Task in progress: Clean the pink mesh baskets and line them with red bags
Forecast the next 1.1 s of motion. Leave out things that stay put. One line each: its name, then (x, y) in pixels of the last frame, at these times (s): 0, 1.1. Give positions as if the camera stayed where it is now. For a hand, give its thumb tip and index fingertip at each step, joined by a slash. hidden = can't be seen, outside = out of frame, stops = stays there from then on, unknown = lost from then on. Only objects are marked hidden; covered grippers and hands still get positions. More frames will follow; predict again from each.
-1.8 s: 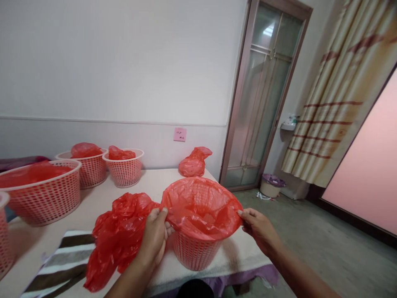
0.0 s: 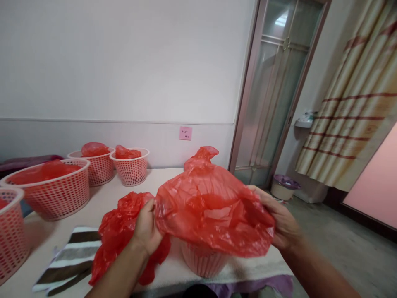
red plastic liner bag: (214, 211) (165, 247)
right hand: (250, 198)/(245, 194) (189, 244)/(196, 249)

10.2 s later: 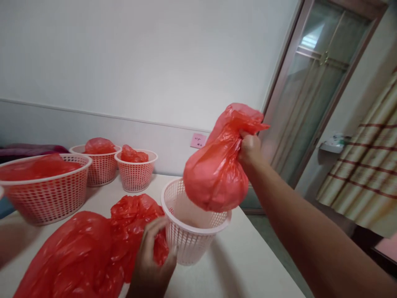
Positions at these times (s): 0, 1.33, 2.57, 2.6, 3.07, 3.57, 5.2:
pink mesh basket: (191, 227) (194, 231) (172, 170) (166, 168) (97, 203) stops
red plastic liner bag: (71, 258) (71, 258) (70, 281) (69, 282) (67, 281) (74, 276) outside
filled, tied red bag: (218, 166) (199, 205) (181, 149) (176, 147) (94, 177) stops
left hand: (170, 245)/(165, 224) (189, 210)/(180, 210) (135, 276)/(140, 245) (136, 278)/(142, 247) (136, 282)/(144, 250) (137, 284)/(144, 243) unknown

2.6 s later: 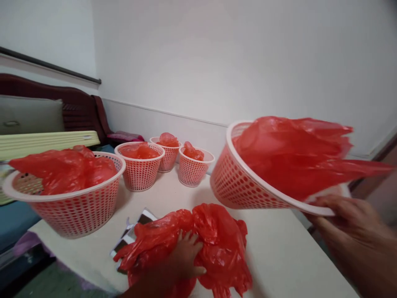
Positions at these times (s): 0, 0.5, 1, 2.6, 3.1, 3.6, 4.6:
pink mesh basket: (264, 178) (179, 190) stops
red plastic liner bag: (158, 247) (157, 245) (159, 242) (151, 257) stops
filled, tied red bag: (295, 157) (182, 168) (178, 167) stops
right hand: (313, 207)/(312, 204) (199, 195)/(199, 197) (189, 190)/(188, 189) unknown

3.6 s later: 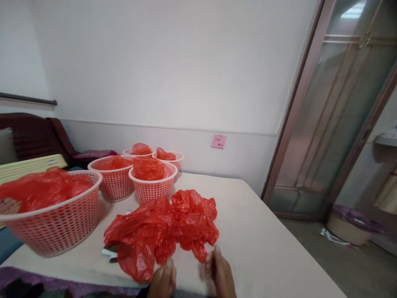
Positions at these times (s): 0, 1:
left hand: (182, 257)/(184, 271) (132, 190)/(151, 222)
right hand: (216, 245)/(207, 264) (251, 187)/(217, 214)

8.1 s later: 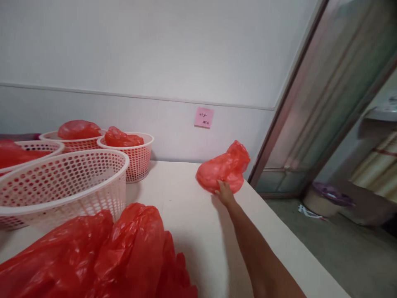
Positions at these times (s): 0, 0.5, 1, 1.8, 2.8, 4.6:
pink mesh basket: (69, 190) (69, 190) (69, 190) (72, 194) (202, 260) (187, 274)
red plastic liner bag: (56, 258) (56, 258) outside (68, 286) (68, 278) (32, 249)
crumpled pile of red bags: (146, 257) (146, 257) (143, 271) outside (122, 288) (107, 236)
right hand: (216, 192)/(217, 182) (202, 250)/(202, 240) unknown

